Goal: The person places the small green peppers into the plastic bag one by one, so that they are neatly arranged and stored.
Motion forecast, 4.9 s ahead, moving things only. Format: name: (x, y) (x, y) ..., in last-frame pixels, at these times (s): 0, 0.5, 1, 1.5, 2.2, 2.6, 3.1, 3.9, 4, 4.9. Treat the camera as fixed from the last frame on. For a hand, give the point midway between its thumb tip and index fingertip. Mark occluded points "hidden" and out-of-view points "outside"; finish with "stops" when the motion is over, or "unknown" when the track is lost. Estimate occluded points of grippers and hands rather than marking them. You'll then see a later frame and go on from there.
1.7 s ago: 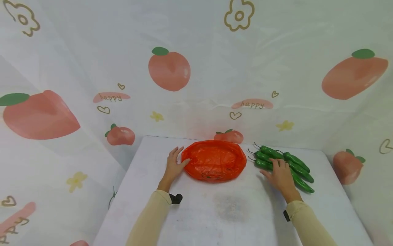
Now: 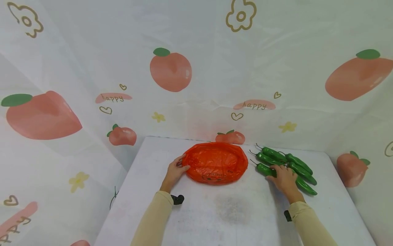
small green pepper: (268, 171) (268, 169) (266, 162) (262, 157) (248, 151) (242, 149) (234, 149) (222, 149) (220, 150) (215, 158)
right hand: (269, 173) (270, 173) (269, 166) (263, 160) (249, 154) (243, 151) (234, 151) (221, 151) (221, 151) (215, 159)

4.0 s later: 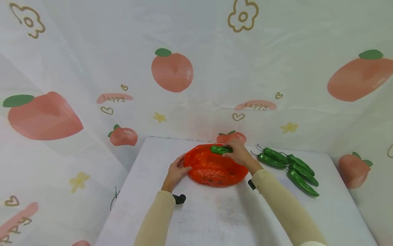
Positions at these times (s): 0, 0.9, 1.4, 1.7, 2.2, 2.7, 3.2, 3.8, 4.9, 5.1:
small green pepper: (222, 150) (216, 158) (216, 158) (215, 157) stops
right hand: (222, 152) (216, 159) (218, 157) (219, 157) (220, 157) (221, 157) (224, 152) (231, 149) (252, 156) (256, 156)

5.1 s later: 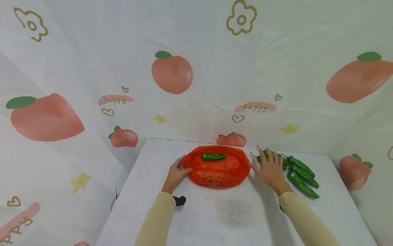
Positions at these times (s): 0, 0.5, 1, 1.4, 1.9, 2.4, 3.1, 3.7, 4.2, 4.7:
small green pepper: (270, 162) (270, 162) (270, 162) (269, 162) (267, 163) (267, 166) (267, 163) (265, 158) (259, 154) (251, 155)
right hand: (255, 158) (262, 159) (266, 160) (267, 162) (267, 164) (268, 166) (270, 164) (268, 158) (262, 155) (253, 155)

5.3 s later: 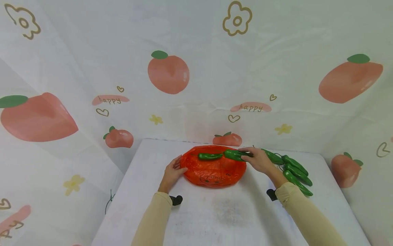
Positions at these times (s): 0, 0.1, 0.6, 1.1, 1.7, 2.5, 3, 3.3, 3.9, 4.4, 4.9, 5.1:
small green pepper: (238, 156) (236, 157) (227, 159) (219, 159) (213, 161) (209, 163) stops
right hand: (239, 155) (238, 155) (231, 155) (224, 156) (218, 157) (215, 161) (217, 162) (216, 162) (216, 160) (215, 158) (218, 157) (221, 156)

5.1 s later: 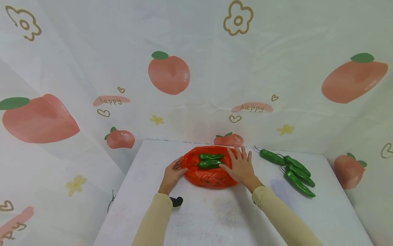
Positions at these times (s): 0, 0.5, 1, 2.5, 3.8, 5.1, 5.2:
right hand: (222, 157) (230, 157) unknown

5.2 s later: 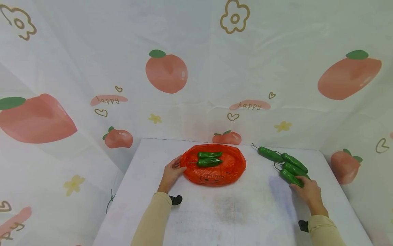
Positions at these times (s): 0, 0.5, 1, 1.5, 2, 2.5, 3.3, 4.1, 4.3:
long green pepper: (292, 178) (292, 176) (293, 171) (289, 168) (285, 161) (278, 156) (264, 154) (249, 155) (245, 156)
right hand: (296, 182) (295, 179) (298, 174) (294, 169) (289, 161) (284, 157) (270, 153) (254, 153) (250, 153)

